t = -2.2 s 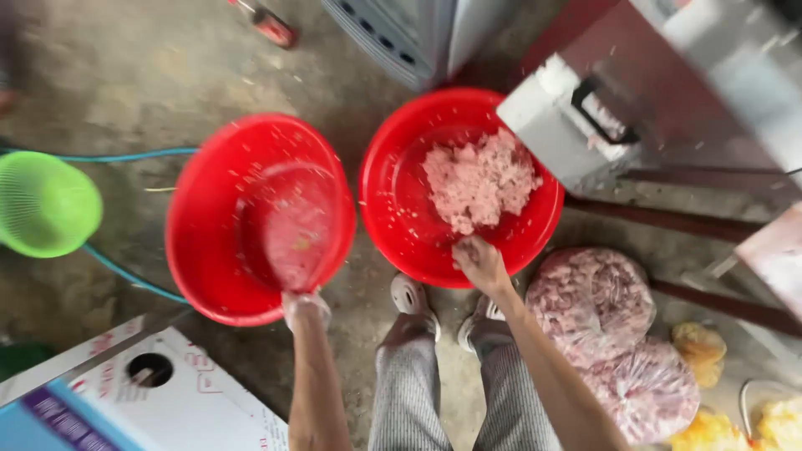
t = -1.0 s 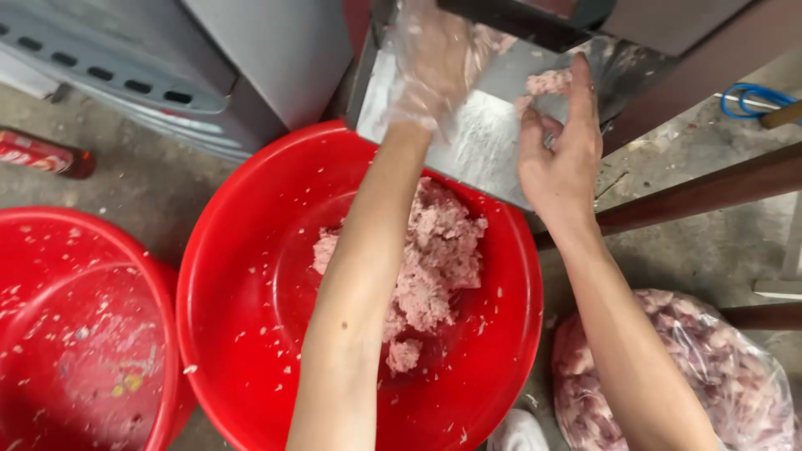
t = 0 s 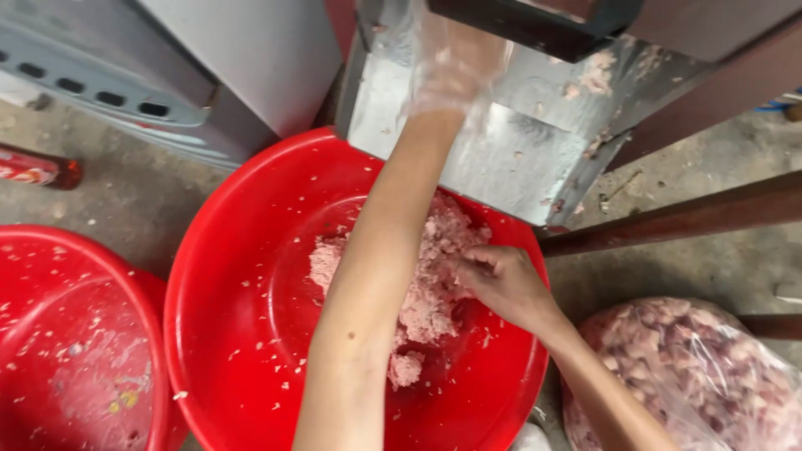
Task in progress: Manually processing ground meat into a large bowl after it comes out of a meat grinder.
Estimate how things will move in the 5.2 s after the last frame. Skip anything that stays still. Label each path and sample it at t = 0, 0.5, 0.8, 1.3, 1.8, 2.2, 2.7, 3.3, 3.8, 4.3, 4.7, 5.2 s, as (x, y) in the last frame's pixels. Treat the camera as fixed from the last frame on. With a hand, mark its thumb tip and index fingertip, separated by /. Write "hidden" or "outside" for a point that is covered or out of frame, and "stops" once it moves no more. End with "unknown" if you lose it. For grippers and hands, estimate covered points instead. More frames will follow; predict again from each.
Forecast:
pile of ground meat: (420, 273) (420, 273) (420, 273) (420, 273) (412, 240) (398, 251) (449, 249) (449, 249) (404, 237) (310, 250) stops
left hand: (534, 14)/outside (573, 64)/(567, 26) (569, 161)/(594, 97) (418, 309)/(433, 279) (380, 267)/(383, 270) (416, 219)/(420, 200) outside (674, 24)/outside (385, 246)/(397, 232) (306, 314)/(307, 296) (351, 287)/(361, 260) (196, 349)/(210, 326)
right hand: (462, 268)/(455, 261) (473, 278)/(463, 269) (476, 275)/(470, 256) (441, 233)/(437, 215) (451, 356)/(421, 315) (482, 288)/(467, 264) (519, 280)/(496, 255) (503, 283)/(483, 263) (454, 271)/(444, 257) (437, 284)/(419, 257) (429, 286)/(421, 270) (489, 225)/(499, 213)

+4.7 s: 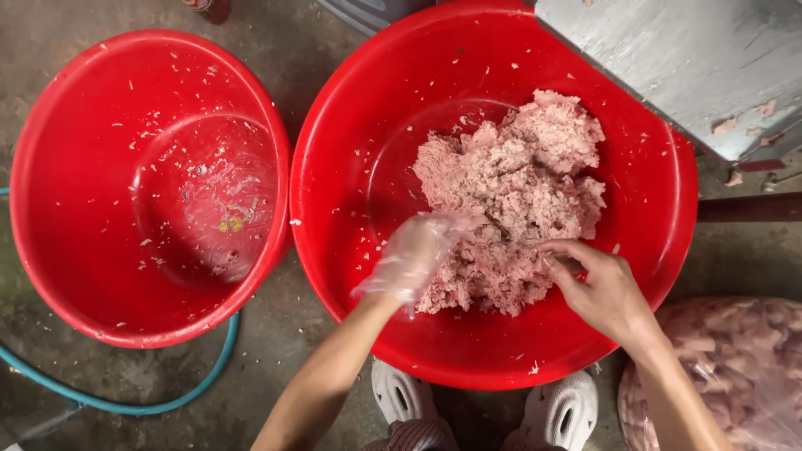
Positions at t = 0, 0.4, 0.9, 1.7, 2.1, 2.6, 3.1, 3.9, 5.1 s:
smaller red plastic basin: (150, 188) (150, 188) (150, 188) (150, 188) (150, 188) (150, 188) (150, 188) (201, 210) outside
large red plastic basin: (493, 194) (493, 194) (457, 218) outside hidden hidden hidden hidden hidden
pile of ground meat: (506, 203) (506, 203) (471, 239) hidden hidden hidden hidden hidden hidden
left hand: (478, 241)/(497, 218) (335, 251)/(345, 233) (301, 268)/(291, 258) outside unknown
right hand: (552, 266)/(545, 247) (646, 227)/(663, 218) (620, 241)/(632, 251) outside unknown

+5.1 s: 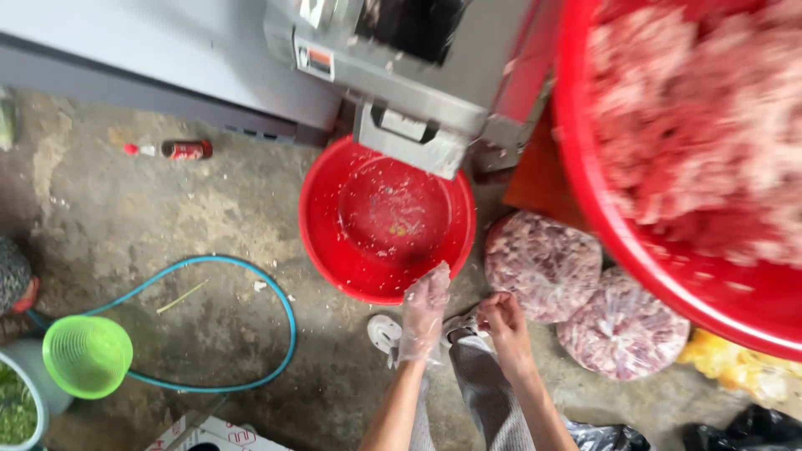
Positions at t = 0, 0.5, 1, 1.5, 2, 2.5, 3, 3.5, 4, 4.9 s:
handful of ground meat: hidden hidden hidden hidden (522, 215) (460, 302) (333, 137) (358, 143) hidden hidden
left hand: (443, 277)/(446, 267) (527, 312)/(536, 264) (560, 146)/(533, 105) (539, 188)/(534, 168) (542, 202)/(542, 187) (407, 324)/(477, 239) (324, 133)/(318, 107) (348, 131)/(351, 121) (572, 255)/(572, 190) (326, 123)/(322, 115)
right hand: (493, 301)/(492, 302) (639, 333)/(635, 328) (621, 206)/(646, 188) (606, 195)/(634, 176) (620, 222)/(646, 208) (647, 255)/(675, 239) (661, 250)/(663, 236) (674, 250)/(676, 234) (726, 290)/(628, 197) (600, 229)/(609, 224)

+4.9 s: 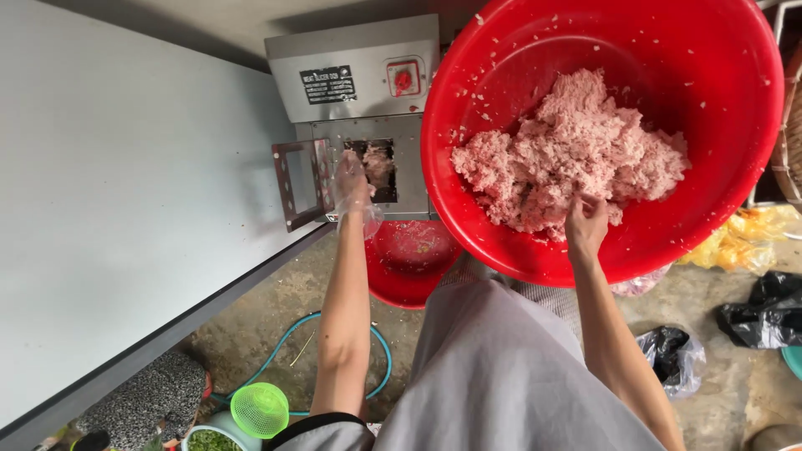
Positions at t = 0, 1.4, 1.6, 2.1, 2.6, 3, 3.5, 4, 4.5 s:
pile of ground meat: (570, 157) (570, 157) (570, 157) (570, 157) (570, 157) (570, 157) (553, 145) (566, 151) (566, 151)
handful of ground meat: hidden (503, 200) (456, 191) (376, 165) hidden hidden hidden hidden hidden
handful of ground meat: hidden hidden hidden hidden hidden hidden hidden (540, 155) (533, 183)
left hand: (358, 153)/(354, 151) (473, 185)/(489, 183) (421, 172)/(453, 167) (374, 149)/(366, 148) (430, 109)/(430, 117) (556, 110)/(533, 119) (529, 117)/(524, 115) (527, 138)/(537, 137) (511, 165)/(522, 167)
right hand: (570, 201)/(579, 198) (587, 200)/(576, 200) (594, 194)/(583, 197) (579, 196)/(570, 197) (616, 99)/(619, 95) (568, 102)/(578, 105) (543, 117)/(542, 108) (538, 181)/(556, 150) (556, 187)/(565, 165)

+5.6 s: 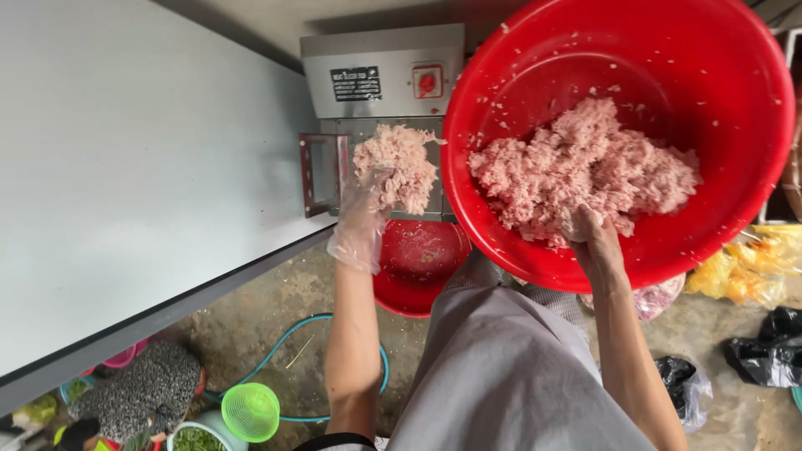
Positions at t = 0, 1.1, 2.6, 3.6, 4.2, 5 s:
handful of ground meat: (397, 167) (379, 177) hidden hidden hidden hidden
left hand: (392, 168)/(388, 161) (389, 172)/(372, 167) (406, 166)/(411, 158) (359, 150)/(377, 153) (414, 164)/(431, 166) (498, 175)/(531, 177)
right hand: (584, 206)/(586, 201) (579, 213)/(581, 206) (588, 198)/(577, 186) (569, 221)/(589, 211) (539, 220)/(566, 206) (596, 194)/(585, 175)

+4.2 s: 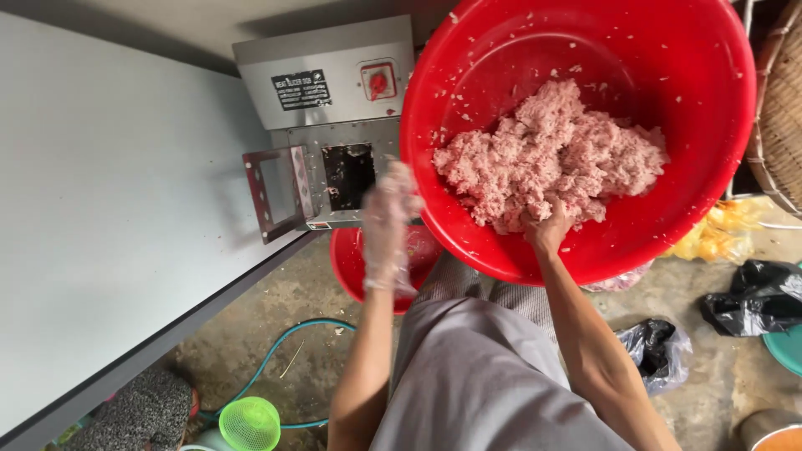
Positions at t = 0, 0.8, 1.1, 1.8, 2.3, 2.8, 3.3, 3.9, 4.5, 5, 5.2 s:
handful of ground meat: hidden (512, 190) (455, 186) (385, 157) hidden hidden hidden hidden hidden hidden hidden
handful of ground meat: hidden hidden hidden hidden hidden hidden (516, 202) (493, 192) (356, 184) (364, 182) (358, 189)
left hand: (388, 176)/(408, 173) (481, 173)/(516, 171) (417, 180)/(453, 171) (367, 150)/(361, 143) (485, 142)/(470, 124) (524, 180)/(515, 169) (494, 178)/(514, 176) (481, 176)/(487, 167) (367, 180)/(351, 164) (367, 183)/(363, 171) (354, 185)/(356, 176)
right hand: (527, 209)/(554, 193) (584, 196)/(572, 171) (593, 198)/(588, 195) (557, 208)/(569, 203) (553, 205)/(559, 204) (540, 191)/(554, 194) (553, 196)/(560, 180) (566, 204)/(574, 190) (571, 211)/(577, 200) (567, 204)/(570, 186) (507, 196)/(508, 171)

